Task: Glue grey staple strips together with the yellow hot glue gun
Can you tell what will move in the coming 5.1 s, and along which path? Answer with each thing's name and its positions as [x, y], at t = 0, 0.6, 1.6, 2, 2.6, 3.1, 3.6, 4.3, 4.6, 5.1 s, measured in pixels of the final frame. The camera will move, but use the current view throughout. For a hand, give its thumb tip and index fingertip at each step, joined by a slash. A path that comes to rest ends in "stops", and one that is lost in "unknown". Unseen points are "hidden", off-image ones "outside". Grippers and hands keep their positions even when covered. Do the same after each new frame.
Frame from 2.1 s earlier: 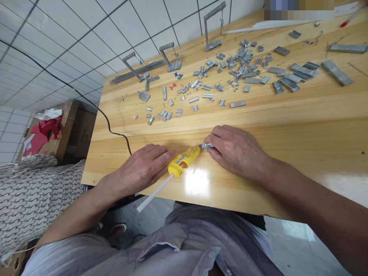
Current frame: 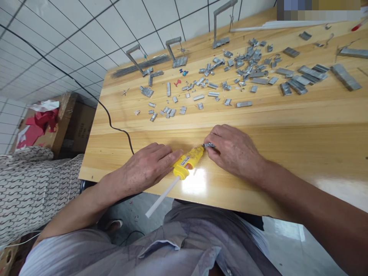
yellow hot glue gun: [188, 162] [186, 160] [182, 156] [179, 155] [179, 150] [178, 148] [179, 144] [178, 140] stops
left hand: [173, 163]/[180, 154] [172, 162]/[178, 153] [169, 159]/[179, 150] [167, 161]/[179, 150] [171, 157]/[177, 151] [171, 155]/[175, 152] [173, 153]/[169, 156] [174, 150]/[175, 151] [173, 150]/[175, 150] [175, 151]/[178, 149]

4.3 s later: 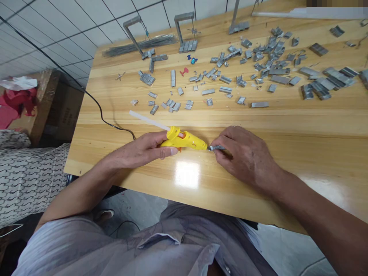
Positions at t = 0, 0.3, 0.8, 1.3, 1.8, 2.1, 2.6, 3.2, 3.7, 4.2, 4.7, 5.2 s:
left hand: [179, 151]/[178, 150] [178, 151]/[178, 149] [180, 152]/[181, 149] [178, 151]/[180, 149] [179, 150]/[181, 147] [179, 149]/[182, 145] [180, 150]/[182, 148] [179, 149]/[180, 147] [179, 149]/[183, 144] [179, 150]/[182, 145] [179, 151]/[178, 148] unknown

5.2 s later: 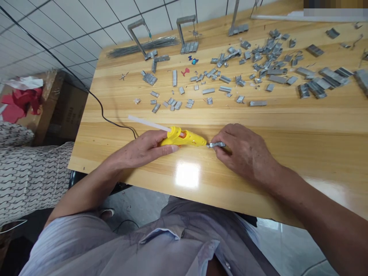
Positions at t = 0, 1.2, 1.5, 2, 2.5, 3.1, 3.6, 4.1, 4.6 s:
yellow hot glue gun: hidden [174, 134] [167, 128] stops
long grey staple strip: [217, 144] [218, 145] [218, 145] [221, 147] [224, 147] [224, 147] [225, 147] [224, 148] [220, 151]
small grey staple piece: hidden [207, 144] [207, 144] [207, 144] [208, 146] [210, 149] [208, 151] stops
right hand: [220, 144]/[215, 145] [219, 145]/[214, 144] [220, 144]/[215, 145] [225, 146]/[221, 148] [227, 146]/[221, 147] [226, 146]/[222, 147] [227, 147]/[222, 147] [226, 148]/[222, 148] [222, 150]/[218, 151]

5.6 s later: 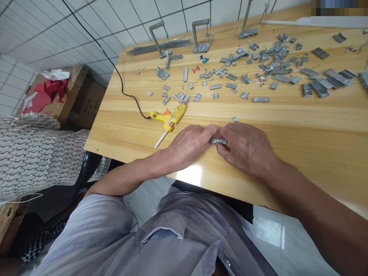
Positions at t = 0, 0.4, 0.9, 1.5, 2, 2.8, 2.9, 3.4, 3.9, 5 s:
left hand: [210, 140]/[212, 136] [212, 140]/[211, 138] [210, 143]/[217, 129] [209, 140]/[208, 135] [213, 143]/[208, 138] stops

